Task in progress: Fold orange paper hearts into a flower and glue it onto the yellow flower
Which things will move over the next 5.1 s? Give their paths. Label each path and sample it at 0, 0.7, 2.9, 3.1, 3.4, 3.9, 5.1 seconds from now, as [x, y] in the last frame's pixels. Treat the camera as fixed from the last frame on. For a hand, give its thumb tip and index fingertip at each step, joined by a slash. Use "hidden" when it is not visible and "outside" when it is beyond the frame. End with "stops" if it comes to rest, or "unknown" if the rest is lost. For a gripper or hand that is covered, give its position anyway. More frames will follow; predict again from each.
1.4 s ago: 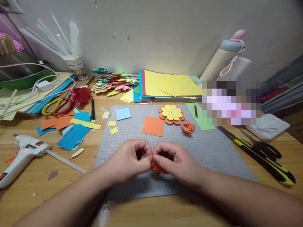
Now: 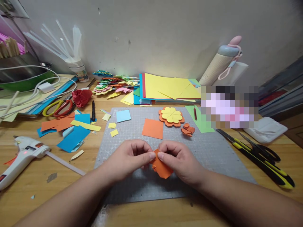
folded orange paper heart: [162, 165] [164, 172] [159, 172] [160, 161] [160, 163] [158, 165] [160, 161]
left hand: [157, 155]/[151, 162] [157, 157]/[144, 170] unknown
right hand: [157, 155]/[165, 162] [157, 162]/[165, 165] [152, 164]/[159, 166] [154, 156]/[160, 160] [154, 153]/[161, 159] [152, 156]/[160, 162] [156, 151]/[162, 158]

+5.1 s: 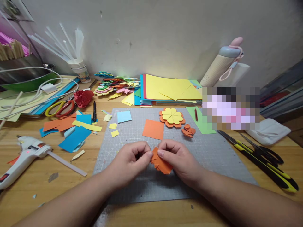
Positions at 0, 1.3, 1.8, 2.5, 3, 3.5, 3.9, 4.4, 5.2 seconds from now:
folded orange paper heart: [161, 162] [154, 154] [154, 152] [154, 156] [154, 151] [155, 151] [154, 157] [154, 148] [153, 150]
left hand: [153, 154]/[145, 163] [154, 148]/[151, 147] [153, 150]/[150, 153] [147, 154]/[145, 159] [148, 147]/[149, 152] [154, 149]/[152, 151] [156, 153]/[149, 157] [152, 144]/[147, 151] [152, 144]/[146, 153]
right hand: [157, 152]/[162, 159] [157, 145]/[159, 153] [156, 148]/[158, 153] [155, 156]/[154, 161] [155, 149]/[153, 153] [157, 147]/[156, 153] [155, 153]/[155, 159] [157, 146]/[158, 154] [155, 150]/[160, 159]

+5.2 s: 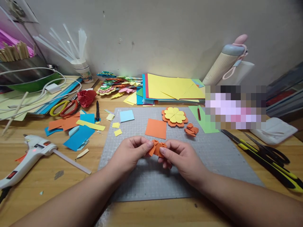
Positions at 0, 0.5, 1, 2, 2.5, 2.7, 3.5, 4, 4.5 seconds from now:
folded orange paper heart: [157, 149] [157, 150] [157, 150] [157, 151] [158, 154] [160, 161] [159, 159] [159, 148] [155, 151]
left hand: [156, 142]/[150, 152] [157, 145]/[151, 153] [157, 146]/[151, 152] [157, 145]/[150, 153] [155, 146]/[152, 154] [159, 152]/[154, 160] [159, 153]/[155, 156] [160, 149]/[155, 152] [160, 151]/[156, 154]

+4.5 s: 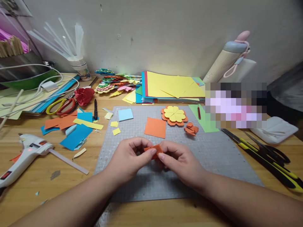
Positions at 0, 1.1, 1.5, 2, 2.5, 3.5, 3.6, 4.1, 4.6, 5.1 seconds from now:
folded orange paper heart: [154, 151] [158, 163] [155, 157] [153, 153] [156, 160] [158, 166] [158, 166] [164, 150] [156, 144] [155, 148]
left hand: [159, 151]/[155, 154] [161, 160]/[154, 163] [158, 154]/[150, 157] [156, 151]/[148, 155] [159, 159]/[151, 163] [152, 160]/[149, 165] [152, 160]/[149, 165] [147, 153]/[151, 152] [154, 146]/[149, 148] [158, 151]/[152, 154]
right hand: [158, 154]/[162, 163] [160, 156]/[167, 165] [158, 154]/[165, 164] [155, 153]/[159, 159] [156, 159]/[163, 162] [156, 162]/[164, 175] [156, 162]/[164, 175] [163, 145]/[168, 154] [161, 143]/[159, 151] [160, 148]/[163, 150]

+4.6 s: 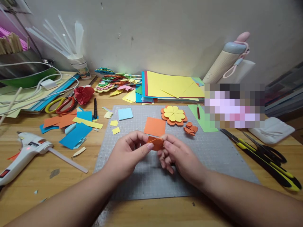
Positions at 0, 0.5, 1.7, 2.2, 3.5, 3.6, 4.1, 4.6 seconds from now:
folded orange paper heart: [156, 143] [154, 147] [153, 148] [153, 152] [190, 112] [193, 114] [193, 120] [193, 120]
orange paper square: [155, 126] [155, 126] [155, 126] [155, 126] [154, 134] [154, 140] [154, 142] [158, 147]
left hand: [153, 145]/[148, 146] [157, 150]/[152, 153] [150, 149]/[152, 153] [151, 152]/[153, 156] [153, 148]/[154, 144] [153, 148]/[153, 147] [152, 154]/[150, 132] [153, 155]/[154, 138]
right hand: [160, 142]/[159, 150] [160, 147]/[163, 149] [163, 145]/[164, 149] [160, 151]/[161, 152] [195, 109]/[193, 114] [199, 111]/[197, 116] [199, 114]/[197, 115] [159, 156]/[153, 137]

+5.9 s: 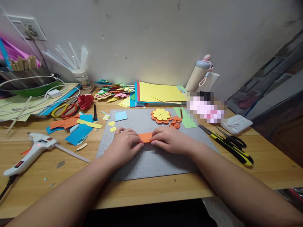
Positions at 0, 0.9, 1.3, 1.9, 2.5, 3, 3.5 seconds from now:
left hand: [143, 144]/[141, 148] [143, 145]/[142, 149] [143, 145]/[142, 149] [143, 147]/[141, 152] [144, 152]/[142, 154] [139, 144]/[138, 146] [129, 158]/[141, 153]
right hand: [153, 143]/[151, 146] [152, 141]/[153, 146] [152, 141]/[153, 146] [156, 147]/[155, 150] [155, 149]/[154, 154] [150, 141]/[153, 143] [151, 143]/[149, 144]

